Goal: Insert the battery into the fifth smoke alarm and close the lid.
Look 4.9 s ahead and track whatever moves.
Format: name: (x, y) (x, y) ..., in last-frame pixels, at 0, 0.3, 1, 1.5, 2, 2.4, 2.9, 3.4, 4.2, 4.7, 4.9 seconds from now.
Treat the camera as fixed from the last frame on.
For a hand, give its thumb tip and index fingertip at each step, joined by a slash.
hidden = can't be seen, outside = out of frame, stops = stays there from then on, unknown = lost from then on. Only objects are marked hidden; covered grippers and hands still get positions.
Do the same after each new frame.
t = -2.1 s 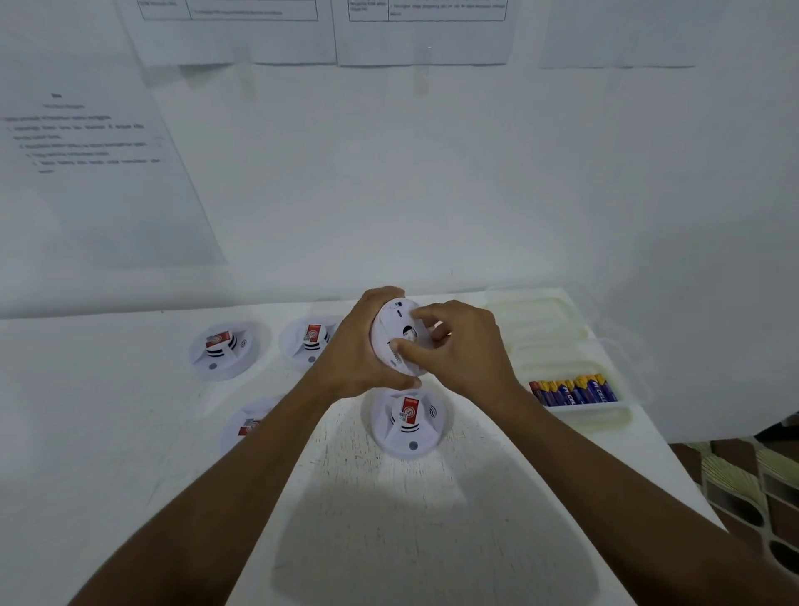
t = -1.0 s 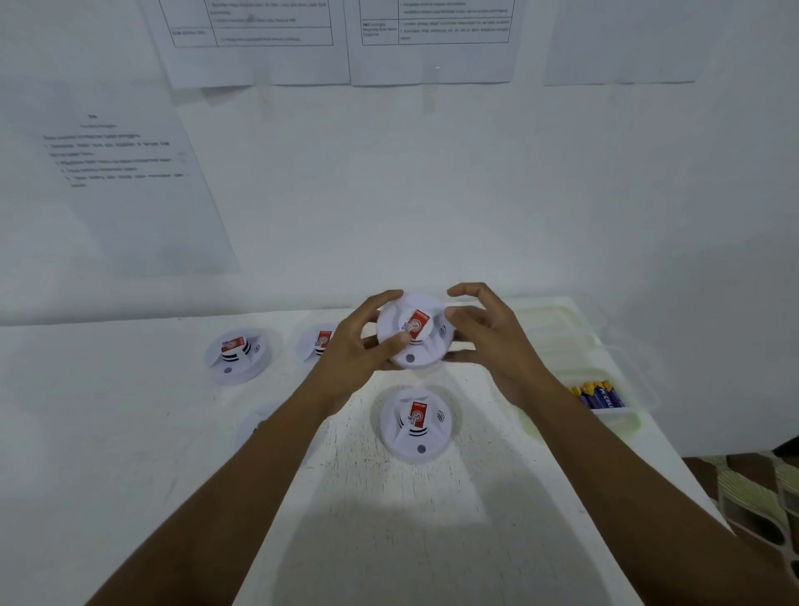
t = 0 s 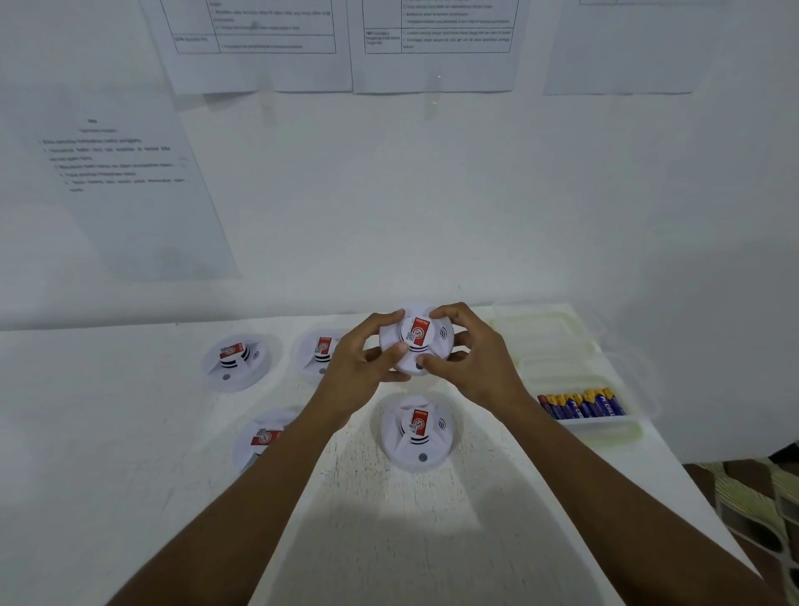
white smoke alarm: (417, 339) (414, 338) (415, 333) (414, 336) (411, 334) (412, 335) (412, 333) (411, 334) (412, 344) (413, 354) (413, 357)
left hand: (407, 343)/(402, 314) (404, 341)/(401, 313) (402, 334)/(403, 306) (401, 337)/(402, 310) (400, 336)/(400, 310) (400, 338)/(400, 312) (401, 336)/(398, 311) (401, 335)/(397, 310) (404, 351)/(396, 323) (406, 354)/(402, 336) (408, 353)/(403, 335)
right hand: (416, 356)/(431, 319) (414, 356)/(429, 319) (431, 337)/(430, 310) (430, 336)/(428, 310) (427, 335)/(425, 310) (427, 337)/(425, 310) (429, 335)/(425, 310) (425, 338)/(425, 308) (423, 352)/(422, 320) (424, 354)/(422, 332) (423, 353)/(422, 333)

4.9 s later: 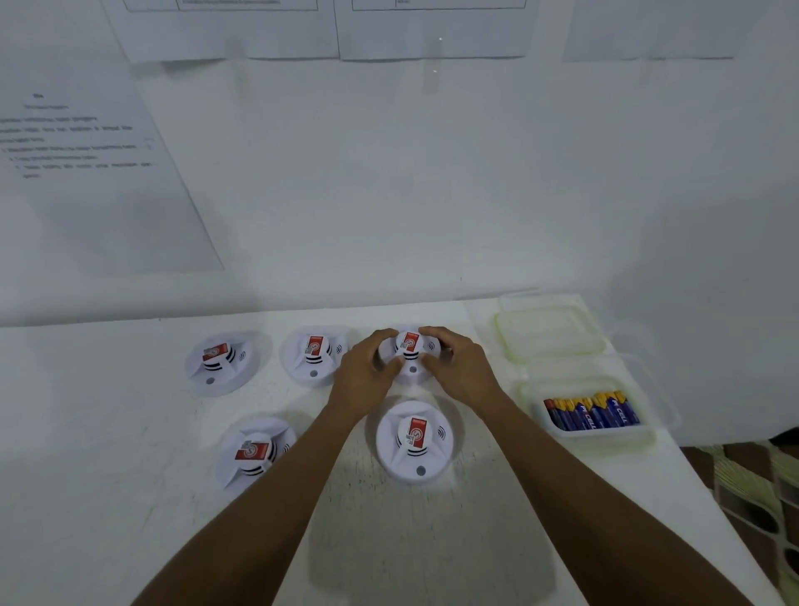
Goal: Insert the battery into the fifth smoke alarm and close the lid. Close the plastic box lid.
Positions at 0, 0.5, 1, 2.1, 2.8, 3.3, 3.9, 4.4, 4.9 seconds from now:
clear plastic box with batteries: (591, 409) (591, 409) (619, 419) (622, 428) (614, 433) stops
clear green-rimmed lid: (597, 437) (597, 437) (622, 451) outside (638, 390) (636, 369) (606, 409) (600, 407) (610, 410)
left hand: (405, 354)/(401, 334) (498, 371)/(490, 330) (603, 448)/(557, 360) (590, 455)/(560, 365) (529, 394)/(547, 365) (519, 348)/(518, 325) (541, 407)/(512, 373) (544, 406)/(516, 375) (609, 464)/(558, 379)
right hand: (422, 353)/(421, 331) (563, 359)/(561, 338) (669, 388)/(662, 374) outside (699, 387)/(697, 357) (731, 360)/(728, 315) (667, 405)/(672, 369) (667, 407)/(660, 388) (639, 457)/(638, 379)

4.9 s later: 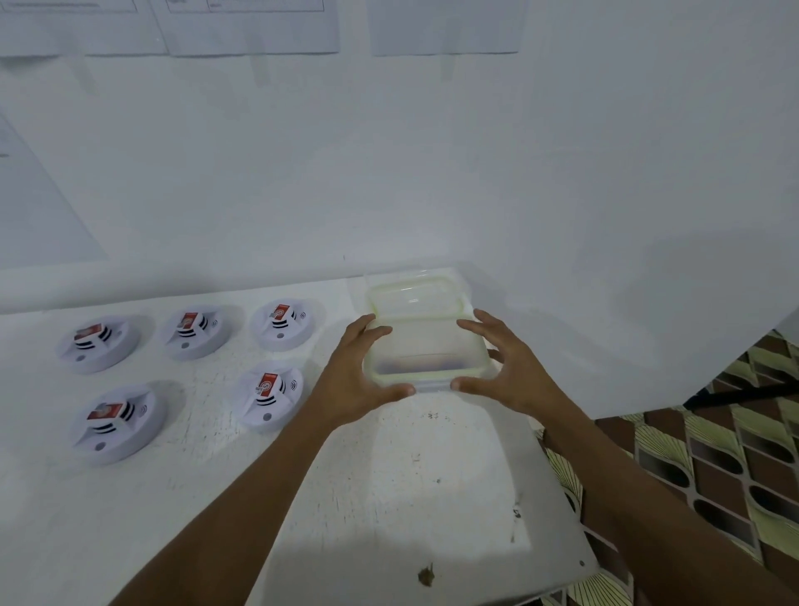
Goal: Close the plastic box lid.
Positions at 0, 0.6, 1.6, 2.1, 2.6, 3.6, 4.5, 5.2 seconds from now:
empty clear plastic box: (416, 295) (416, 295) (414, 292) (391, 288) (394, 285) (406, 299) stops
clear green-rimmed lid: (417, 301) (417, 301) (417, 301) (415, 300) (447, 294) (411, 254) (404, 278) (404, 283)
left hand: (415, 389)/(392, 328) (409, 345)/(396, 312) (409, 306)/(382, 268) (377, 306)/(357, 258) (378, 305)/(358, 261) (355, 281)/(352, 250) (361, 270)/(352, 249) (372, 288)/(352, 272)
right hand: (450, 385)/(457, 322) (446, 335)/(449, 301) (476, 281)/(471, 275) (468, 298)/(462, 289) (496, 291)/(490, 277) (471, 246)/(472, 220) (456, 265)/(466, 242) (454, 276)/(453, 265)

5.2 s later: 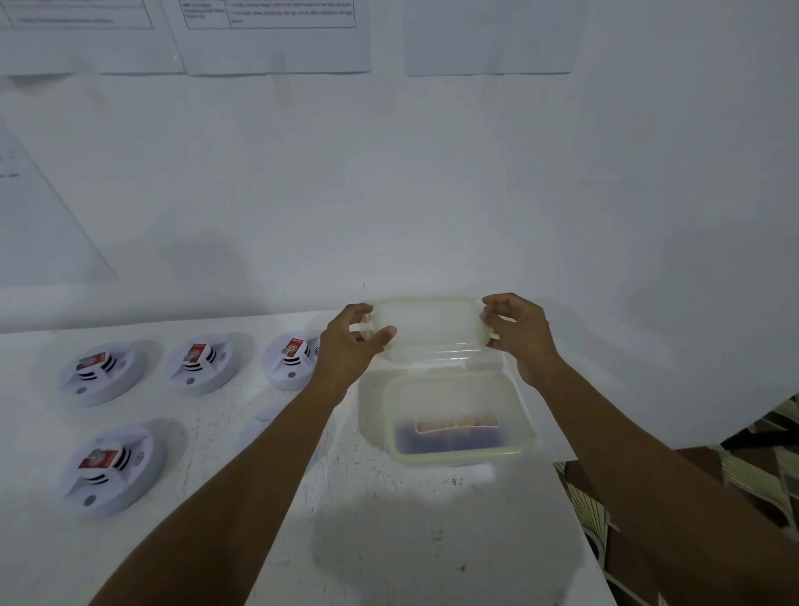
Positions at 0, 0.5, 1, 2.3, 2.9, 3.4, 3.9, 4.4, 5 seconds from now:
left hand: (393, 327)/(372, 306) (397, 326)/(378, 306) (397, 319)/(378, 300) (383, 318)/(369, 314) (416, 351)/(393, 294) (417, 354)/(392, 291) (404, 301)/(398, 291) (412, 306)/(418, 297) (407, 373)/(409, 352)
right hand: (484, 315)/(483, 304) (485, 317)/(483, 304) (480, 312)/(481, 301) (476, 313)/(477, 305) (455, 354)/(456, 302) (453, 354)/(458, 296) (437, 309)/(447, 289) (444, 299)/(452, 294) (485, 360)/(483, 345)

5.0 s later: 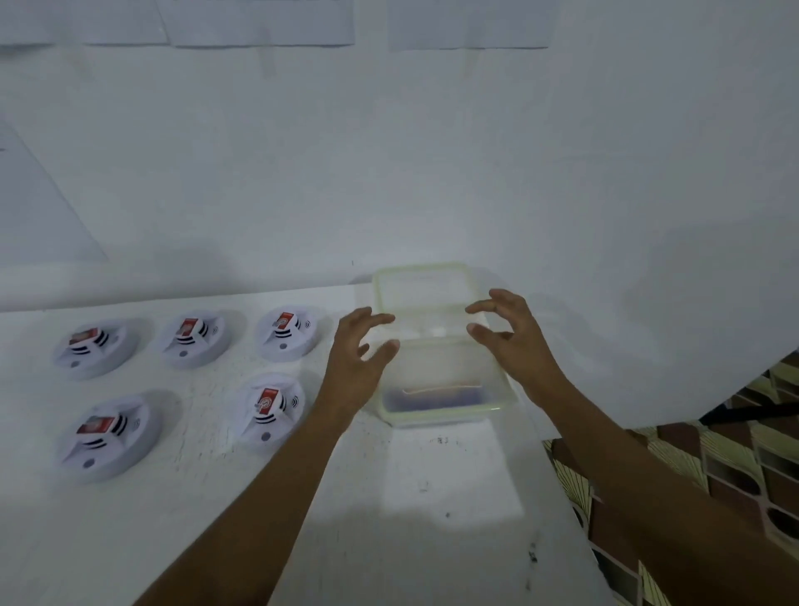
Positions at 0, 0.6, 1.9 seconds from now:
clear plastic box with batteries: (439, 387) (443, 375) (381, 395)
clear green-rimmed lid: (441, 376) (443, 360) (388, 379)
white smoke alarm: (268, 411) (268, 411) (248, 410)
white smoke alarm: (109, 436) (109, 436) (92, 431)
left hand: (394, 339)/(396, 319) (407, 363)/(409, 342) (98, 459)/(83, 409)
right hand: (469, 326)/(467, 312) (476, 357)/(471, 342) (194, 450)/(215, 396)

